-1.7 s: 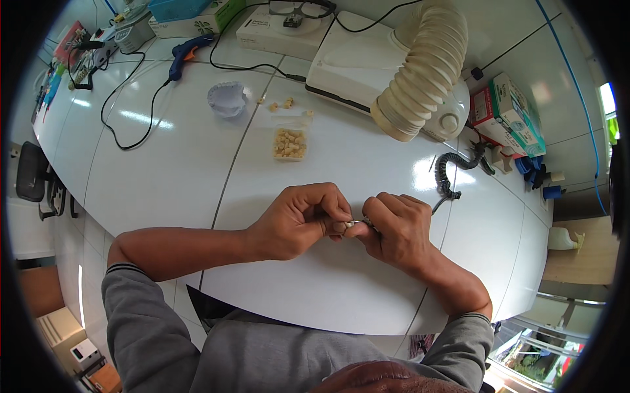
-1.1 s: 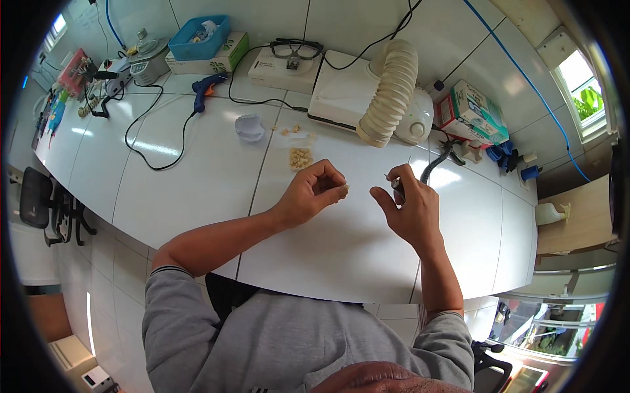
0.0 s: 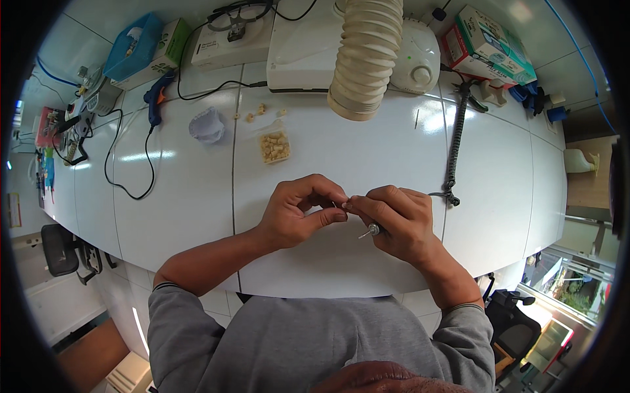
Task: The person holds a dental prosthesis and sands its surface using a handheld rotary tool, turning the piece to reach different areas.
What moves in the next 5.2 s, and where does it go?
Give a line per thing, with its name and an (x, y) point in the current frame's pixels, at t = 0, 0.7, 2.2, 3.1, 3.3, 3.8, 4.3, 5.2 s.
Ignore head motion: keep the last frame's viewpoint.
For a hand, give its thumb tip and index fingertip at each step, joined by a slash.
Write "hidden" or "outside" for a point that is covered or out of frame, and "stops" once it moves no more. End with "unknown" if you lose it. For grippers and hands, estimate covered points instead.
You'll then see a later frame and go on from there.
black handheld rotary tool: (380, 228) (368, 190) (365, 205) (365, 208) (365, 207) (365, 207) (365, 207) hidden
small ivory dental prosthesis: (344, 205) (322, 189) (324, 198) stops
left hand: (340, 213)/(342, 202) (320, 187)/(320, 183) (318, 201)/(322, 194) stops
right hand: (369, 213)/(353, 199) (372, 199)/(370, 176) (367, 218)/(358, 187) stops

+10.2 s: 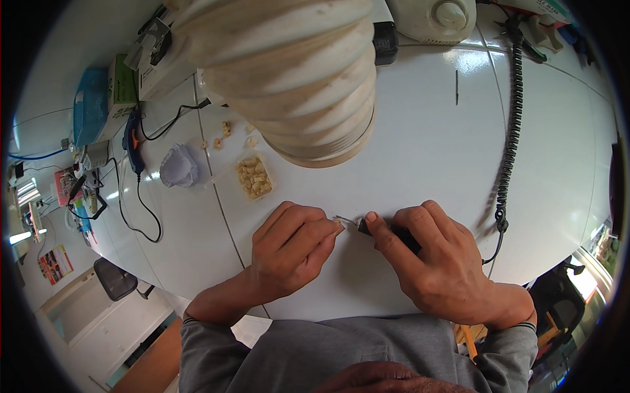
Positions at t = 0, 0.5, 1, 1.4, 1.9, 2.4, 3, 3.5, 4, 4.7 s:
black handheld rotary tool: (394, 234) (394, 234) (393, 233) (394, 232) (392, 214) (395, 213) (381, 237) stops
small ivory dental prosthesis: (339, 223) (340, 223) (339, 222) (339, 221) (312, 204) (331, 217) (333, 226) (333, 229) (335, 232) (337, 235)
left hand: (327, 225)/(334, 223) (328, 225)/(335, 224) (329, 224)/(335, 224) (328, 224)/(334, 223) (307, 213)/(294, 208) (321, 220)/(314, 216) (325, 231)/(316, 233) (325, 234)/(317, 233) stops
right hand: (396, 249)/(378, 213) (398, 251)/(380, 211) (399, 251)/(381, 212) (398, 249)/(381, 211) (395, 228)/(386, 192) (395, 225)/(387, 188) (386, 244)/(372, 212) (388, 244)/(368, 218) (388, 246)/(369, 220) (391, 246)/(372, 222)

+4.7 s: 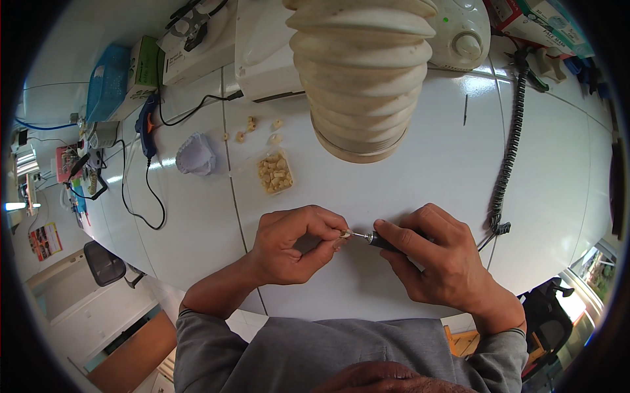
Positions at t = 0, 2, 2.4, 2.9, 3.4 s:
left hand: (332, 238)/(330, 234) (342, 233)/(347, 227) (340, 228)/(344, 225) stops

